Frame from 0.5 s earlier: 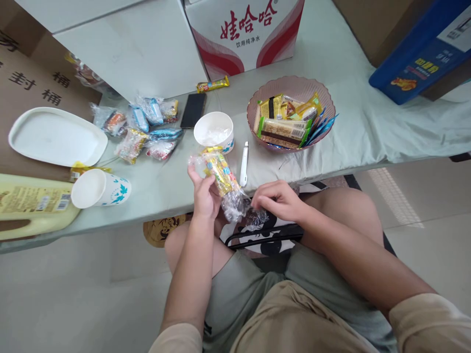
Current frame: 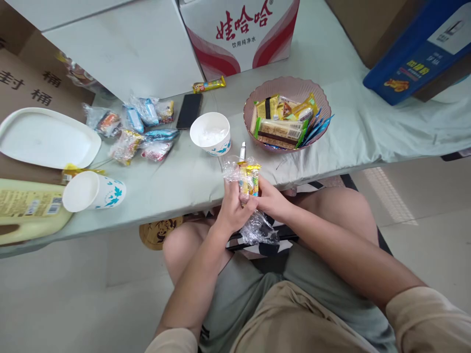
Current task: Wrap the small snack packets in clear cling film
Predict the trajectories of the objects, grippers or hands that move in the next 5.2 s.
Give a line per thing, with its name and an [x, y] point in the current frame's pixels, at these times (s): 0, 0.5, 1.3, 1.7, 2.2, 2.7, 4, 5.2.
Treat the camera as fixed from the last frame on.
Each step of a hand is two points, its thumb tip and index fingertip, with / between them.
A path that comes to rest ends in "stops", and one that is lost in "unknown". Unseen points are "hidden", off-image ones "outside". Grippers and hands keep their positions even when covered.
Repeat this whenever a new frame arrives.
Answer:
bunch of yellow snack packets: [249, 180] [257, 175] [256, 175] [255, 173] [250, 174] [251, 178] [290, 92] [290, 92]
clear cling film sheet: [240, 181] [248, 197] [236, 188] [225, 184] [177, 180] [204, 165] [221, 186] [232, 181]
left hand: [256, 196]/[247, 175] [240, 183]/[237, 196] [245, 160]/[232, 170] [245, 134]/[228, 150] [27, 134]/[99, 156] [152, 165]/[157, 180] [185, 169]/[182, 179] [192, 170]/[190, 174]
right hand: [239, 198]/[240, 180] [246, 179]/[252, 170] [265, 164]/[253, 167] [256, 164]/[253, 167] [255, 171]/[242, 168] [255, 174]/[244, 171] [264, 205]/[247, 195] [280, 178]/[274, 184]

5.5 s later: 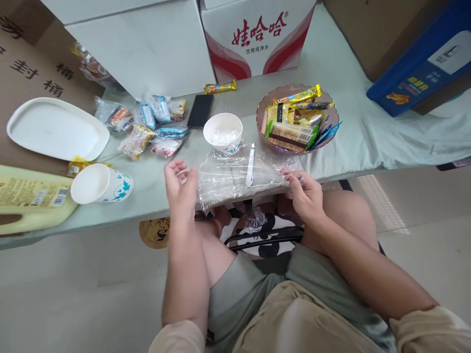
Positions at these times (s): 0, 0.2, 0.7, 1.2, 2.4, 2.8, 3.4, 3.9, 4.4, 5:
clear cling film sheet: [240, 178] [247, 173] [259, 180] [261, 175] [254, 178] [252, 180] [259, 179] [260, 180] [252, 181] [256, 183]
left hand: [199, 170]/[191, 167] [250, 202]/[247, 191] [234, 194]/[231, 191] [233, 196]/[228, 189] [216, 171]/[209, 181] [215, 175]/[212, 181] [220, 176]/[218, 183] [231, 196]/[227, 181] [207, 175]/[203, 177] [226, 183]/[219, 182]
right hand: [289, 176]/[283, 182] [290, 174]/[284, 182] [294, 172]/[291, 182] [298, 170]/[294, 182] [293, 178]/[289, 178] [286, 175]/[288, 175] [300, 165]/[301, 170] [300, 163]/[297, 173] [298, 164]/[296, 174] [297, 166]/[295, 175]

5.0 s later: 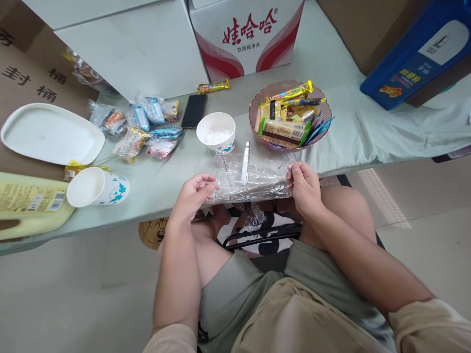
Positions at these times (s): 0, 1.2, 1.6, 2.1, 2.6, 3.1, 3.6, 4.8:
left hand: [219, 182]/[213, 181] [218, 188]/[216, 193] [211, 189]/[200, 203] [218, 203]/[212, 203] [217, 180]/[208, 180] [213, 181]/[210, 181] [216, 179]/[209, 177] [215, 185]/[205, 170]
right hand: [291, 163]/[289, 172] [290, 162]/[289, 172] [296, 160]/[292, 170] [298, 158]/[294, 170] [298, 158]/[295, 167] [301, 155]/[299, 164] [295, 158]/[293, 167] [298, 159]/[292, 167]

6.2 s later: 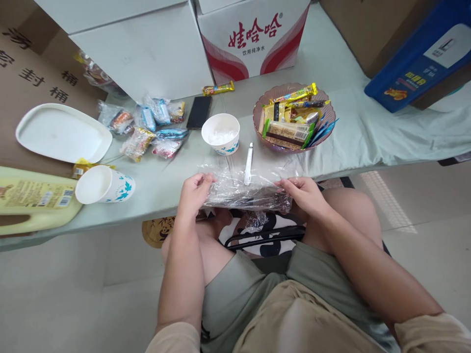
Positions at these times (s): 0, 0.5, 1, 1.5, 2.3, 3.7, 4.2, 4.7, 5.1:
clear cling film sheet: [247, 188] [245, 195] [244, 198] [243, 196] [250, 175] [237, 180] [259, 175] [254, 182] [261, 177]
left hand: [214, 172]/[215, 182] [219, 185]/[215, 195] [219, 185]/[219, 188] [237, 201]/[235, 206] [234, 173]/[235, 171] [224, 184]/[213, 154] [241, 191]/[241, 169] [241, 185]/[245, 180] [243, 186]/[245, 177]
right hand: [278, 179]/[279, 192] [275, 198]/[281, 206] [277, 192]/[283, 195] [249, 208]/[246, 176] [256, 185]/[258, 185] [262, 187]/[265, 192] [265, 184]/[269, 188] [266, 190]/[259, 184] [282, 179]/[279, 183]

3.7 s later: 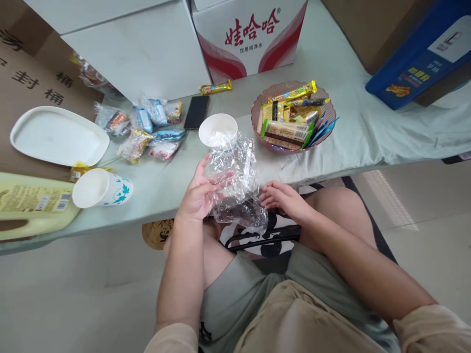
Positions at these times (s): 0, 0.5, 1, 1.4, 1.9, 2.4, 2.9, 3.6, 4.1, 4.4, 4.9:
clear cling film sheet: [235, 181] [258, 177] [253, 184] [260, 179] [255, 191] [251, 196] [256, 190] [256, 191] [259, 189] [259, 184] [253, 192]
left hand: [222, 186]/[211, 155] [239, 194]/[239, 171] [239, 188]/[244, 182] [241, 188]/[243, 178] [238, 184]/[243, 192] [237, 195]/[226, 189] [244, 190]/[235, 170] [250, 195]/[243, 167] [253, 205]/[251, 184] [247, 194]/[245, 184] [243, 187]/[242, 179]
right hand: [261, 189]/[264, 194] [263, 186]/[268, 190] [265, 192]/[258, 186] [281, 181]/[278, 185] [288, 174]/[272, 180] [269, 190]/[274, 165] [271, 184]/[279, 162] [266, 193]/[257, 177] [265, 184]/[263, 183] [260, 193]/[260, 185] [263, 194]/[257, 187]

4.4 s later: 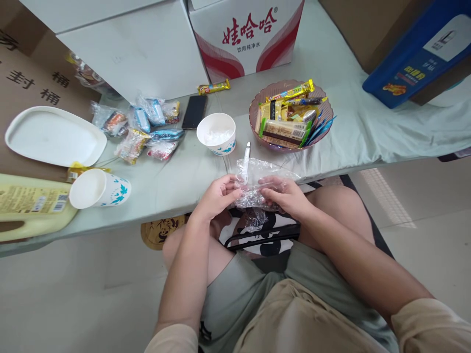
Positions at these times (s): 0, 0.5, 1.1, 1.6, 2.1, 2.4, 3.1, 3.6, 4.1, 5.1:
clear cling film sheet: [258, 183] [251, 191] [250, 191] [252, 189] [257, 183] [254, 183] [247, 176] [206, 119] [212, 124] [220, 131]
left hand: [246, 193]/[243, 183] [241, 186]/[240, 178] [240, 191]/[231, 180] [237, 187]/[228, 172] [260, 198]/[253, 168] [252, 185]/[255, 184] [254, 179]/[244, 177] [209, 126]/[205, 126] [223, 140]/[225, 135] [213, 102]/[198, 97]
right hand: [258, 192]/[258, 184] [261, 193]/[255, 186] [261, 193]/[264, 177] [262, 191]/[266, 192] [262, 192]/[259, 190] [261, 183]/[265, 179] [254, 183]/[254, 169] [258, 177]/[253, 172] [257, 177]/[252, 174] [246, 185]/[239, 182]

